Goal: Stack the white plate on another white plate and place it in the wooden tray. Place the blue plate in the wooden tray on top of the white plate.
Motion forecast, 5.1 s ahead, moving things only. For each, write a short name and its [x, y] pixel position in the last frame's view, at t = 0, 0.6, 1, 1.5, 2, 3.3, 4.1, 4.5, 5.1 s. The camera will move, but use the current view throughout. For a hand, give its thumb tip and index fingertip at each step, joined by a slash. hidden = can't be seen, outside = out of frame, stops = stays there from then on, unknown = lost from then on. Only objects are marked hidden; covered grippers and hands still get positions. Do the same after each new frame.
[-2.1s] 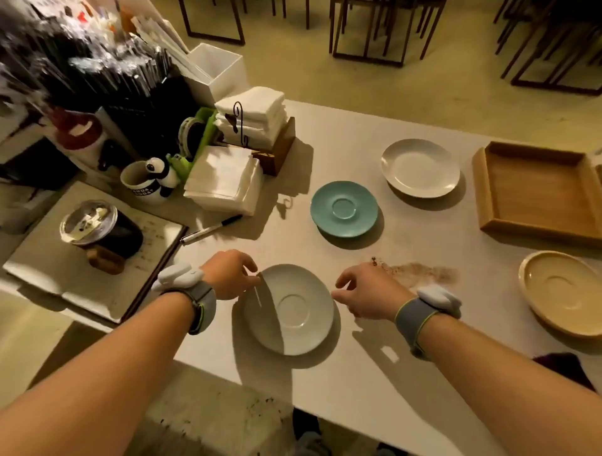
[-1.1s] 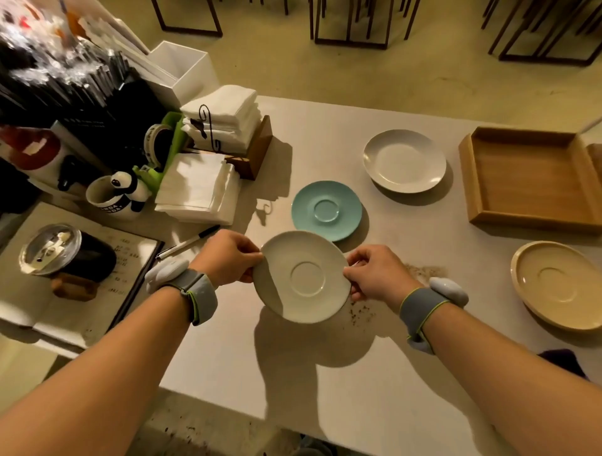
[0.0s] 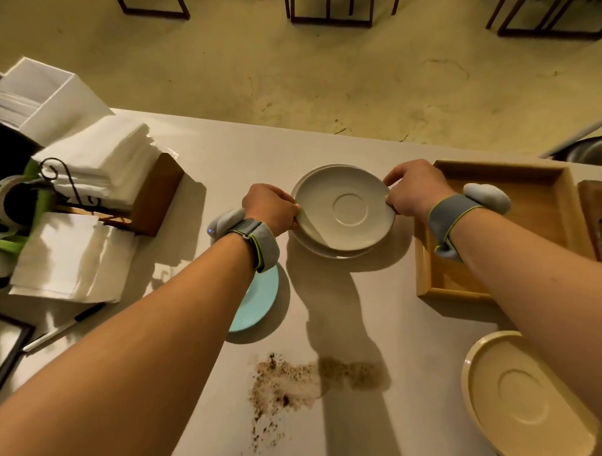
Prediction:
grayish-white saucer: [344, 208] [341, 209] [350, 211] [455, 215] [506, 235] stops
plain white plate: [340, 212] [340, 212] [347, 216] [451, 221] [503, 239] stops
blue saucer: [242, 292] [242, 292] [242, 292] [242, 292] [242, 292] [242, 292] [236, 283] [251, 283] [374, 258]
left hand: [297, 209]/[298, 207] [300, 203]/[289, 200] [303, 213]/[296, 207] [398, 221]/[387, 213] [451, 235]/[439, 231] [318, 240]/[316, 246] [194, 291]/[196, 285] [207, 291]/[207, 288] [323, 262]/[322, 261]
right hand: [389, 195]/[380, 186] [382, 202]/[385, 189] [390, 213]/[391, 204] [499, 213]/[501, 203] [568, 231]/[558, 227] [412, 224]/[416, 214] [275, 295]/[278, 293] [296, 294]/[295, 293] [422, 271]/[420, 263]

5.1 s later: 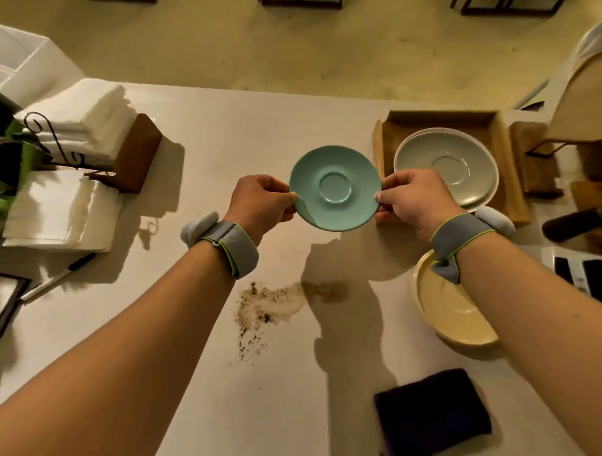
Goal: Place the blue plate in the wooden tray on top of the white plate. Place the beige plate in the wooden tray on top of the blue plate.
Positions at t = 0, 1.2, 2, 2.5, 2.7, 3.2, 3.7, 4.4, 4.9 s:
blue saucer: [335, 188] [446, 169] stops
beige saucer: [462, 296] [462, 296] [462, 296] [464, 294] [465, 295] [464, 242] [459, 176] [451, 167] [450, 166]
left hand: [292, 194]/[291, 194] [409, 168]/[407, 169] [418, 222]/[416, 223] [423, 278]/[417, 270] [419, 281]/[416, 278] [415, 223]/[419, 221] [414, 160]/[414, 156] [410, 151]/[414, 148] [388, 192]/[381, 191]
right hand: [376, 197]/[374, 189] [484, 179]/[488, 167] [497, 206]/[501, 202] [499, 278]/[499, 274] [498, 280]/[503, 283] [501, 236]/[505, 234] [499, 178]/[501, 167] [497, 165]/[492, 153] [496, 182]/[495, 171]

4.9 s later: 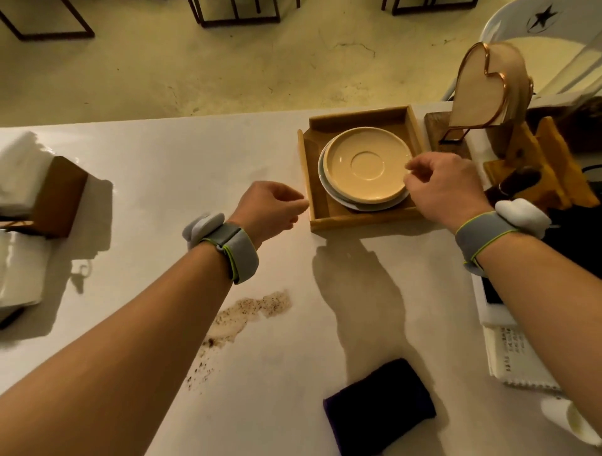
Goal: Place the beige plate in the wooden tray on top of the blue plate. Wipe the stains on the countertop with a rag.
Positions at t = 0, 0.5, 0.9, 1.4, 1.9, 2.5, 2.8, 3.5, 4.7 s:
dark purple rag: [379, 408] [379, 408] [378, 401] [382, 405] [309, 390] [182, 348] [144, 315] [114, 297] [162, 317]
left hand: [307, 197]/[304, 197] [308, 349]/[304, 337] [350, 417]/[336, 375] [349, 415]/[346, 399] [276, 409]/[271, 404] [140, 354]/[136, 343] [103, 324]/[99, 316] [109, 335]/[100, 307] [168, 345]/[161, 312]
right hand: [406, 173]/[405, 163] [375, 306]/[369, 286] [386, 388]/[373, 354] [394, 395]/[388, 385] [330, 390]/[327, 384] [196, 314]/[184, 310] [147, 280]/[138, 278] [143, 291]/[123, 289] [195, 281]/[158, 311]

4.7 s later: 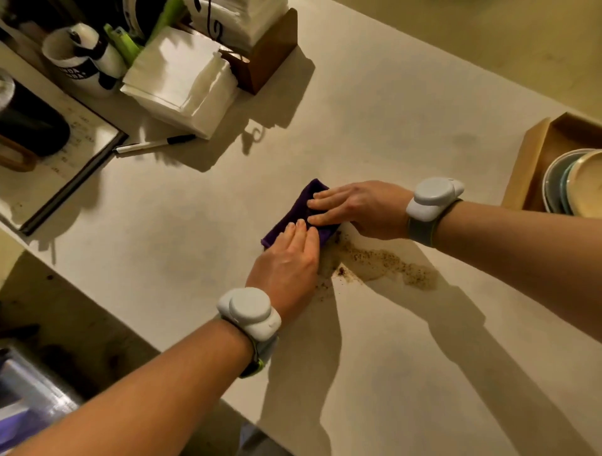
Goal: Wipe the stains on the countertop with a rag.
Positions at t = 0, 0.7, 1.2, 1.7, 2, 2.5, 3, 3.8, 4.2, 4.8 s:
dark purple rag: [301, 221] [388, 258] [412, 284] [398, 343] [378, 384] outside outside [339, 279] [344, 227] [341, 221]
left hand: [305, 250]/[311, 216] [393, 290]/[402, 255] [392, 306]/[424, 282] [369, 353]/[410, 340] [354, 400]/[393, 384] outside outside [309, 276]/[319, 242] [324, 222]/[317, 186] [317, 228]/[330, 218]
right hand: [351, 208]/[306, 213] [440, 260]/[396, 251] [449, 321]/[423, 280] [432, 398]/[408, 346] outside/[392, 395] outside outside [378, 283]/[384, 253] [377, 220]/[377, 209] [369, 248]/[354, 215]

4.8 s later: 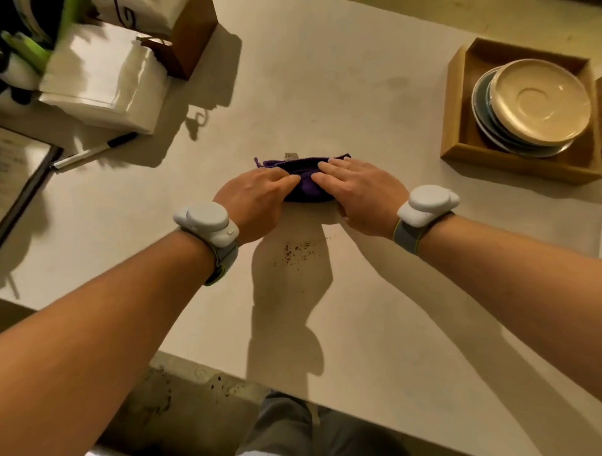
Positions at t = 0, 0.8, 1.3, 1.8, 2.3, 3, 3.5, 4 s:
dark purple rag: [305, 180] [298, 243] [369, 251] [414, 293] [402, 420] outside [550, 415] [543, 407]
left hand: [283, 191]/[294, 180] [294, 280]/[303, 246] [379, 280]/[371, 249] [397, 317]/[407, 288] outside/[369, 423] outside [490, 349]/[486, 338] [446, 252]/[464, 305]
right hand: [337, 199]/[316, 172] [344, 237]/[300, 235] [401, 228]/[360, 239] [449, 312]/[412, 281] outside/[401, 416] outside [562, 376]/[565, 371] outside/[574, 346]

